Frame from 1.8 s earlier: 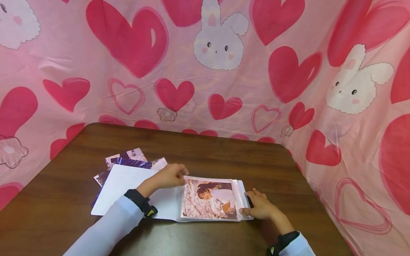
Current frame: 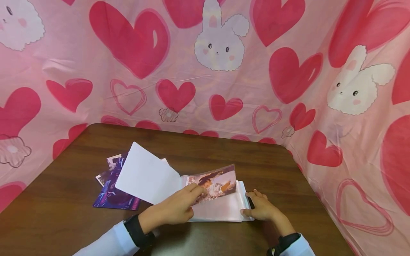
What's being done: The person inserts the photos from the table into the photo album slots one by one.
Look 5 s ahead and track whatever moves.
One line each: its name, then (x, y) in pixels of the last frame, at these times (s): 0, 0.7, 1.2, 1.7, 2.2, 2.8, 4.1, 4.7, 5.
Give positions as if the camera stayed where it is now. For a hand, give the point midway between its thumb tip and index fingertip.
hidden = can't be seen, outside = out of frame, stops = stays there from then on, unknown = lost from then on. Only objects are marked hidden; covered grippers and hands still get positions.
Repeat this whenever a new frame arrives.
left hand: (196, 205) (195, 184) (183, 178) (154, 163) (141, 168) (126, 181) (134, 199) (134, 194) (134, 180)

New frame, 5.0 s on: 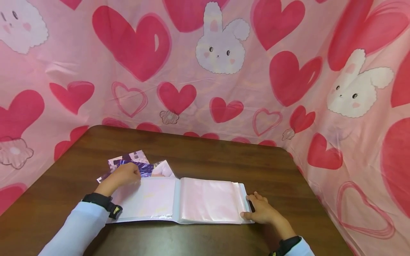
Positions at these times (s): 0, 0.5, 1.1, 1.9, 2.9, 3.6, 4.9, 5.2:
purple neon portrait photo: (141, 169) (141, 169) (138, 166) (140, 156) (155, 142) (170, 147) (190, 155) (193, 160)
left hand: (135, 182) (126, 173) (119, 166) (118, 148) (132, 146) (147, 150) (170, 161) (170, 160)

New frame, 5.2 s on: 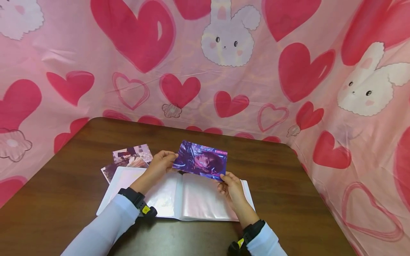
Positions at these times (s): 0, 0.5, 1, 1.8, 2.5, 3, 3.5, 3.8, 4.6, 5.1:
purple neon portrait photo: (200, 161) (196, 182) (198, 174) (198, 168) (221, 167) (228, 177) (216, 188) (208, 192) (207, 190) (199, 192)
left hand: (172, 156) (179, 168) (178, 167) (178, 166) (163, 178) (136, 198) stops
right hand: (217, 176) (221, 179) (220, 176) (200, 190) (230, 186) (244, 188) (236, 186) (226, 181) (223, 176) (219, 179)

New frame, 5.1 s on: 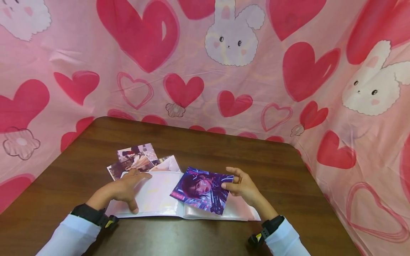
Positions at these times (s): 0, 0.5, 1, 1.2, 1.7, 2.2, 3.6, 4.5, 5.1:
purple neon portrait photo: (202, 191) (203, 190) (203, 191) (202, 191) (194, 193) (190, 192) (176, 193) (167, 192) (162, 192)
right hand: (222, 178) (225, 185) (224, 184) (223, 185) (215, 185) (212, 185) (200, 188) (195, 189) (190, 188)

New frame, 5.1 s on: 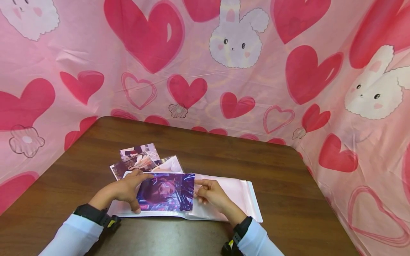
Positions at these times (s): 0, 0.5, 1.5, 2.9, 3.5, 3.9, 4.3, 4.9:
purple neon portrait photo: (164, 192) (160, 191) (152, 191) stops
left hand: (143, 197) (143, 196) (144, 196) (146, 189) (146, 183) (144, 176) (142, 170) (126, 166)
right hand: (191, 188) (187, 190) (179, 193) (210, 198) (212, 204) stops

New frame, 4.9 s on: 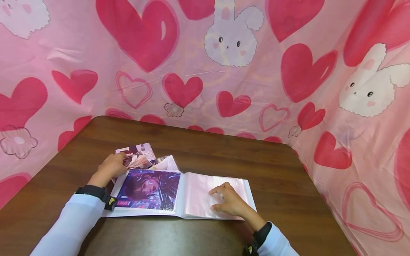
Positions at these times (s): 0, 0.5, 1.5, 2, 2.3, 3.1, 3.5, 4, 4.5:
brown and pink photo: (131, 164) (131, 164) (127, 163) (124, 163) (122, 159) (122, 146) (129, 139) (120, 135) (133, 149)
left hand: (122, 166) (119, 167) (113, 166) (108, 165) (109, 163) (102, 141) (107, 134) (98, 125) (115, 135)

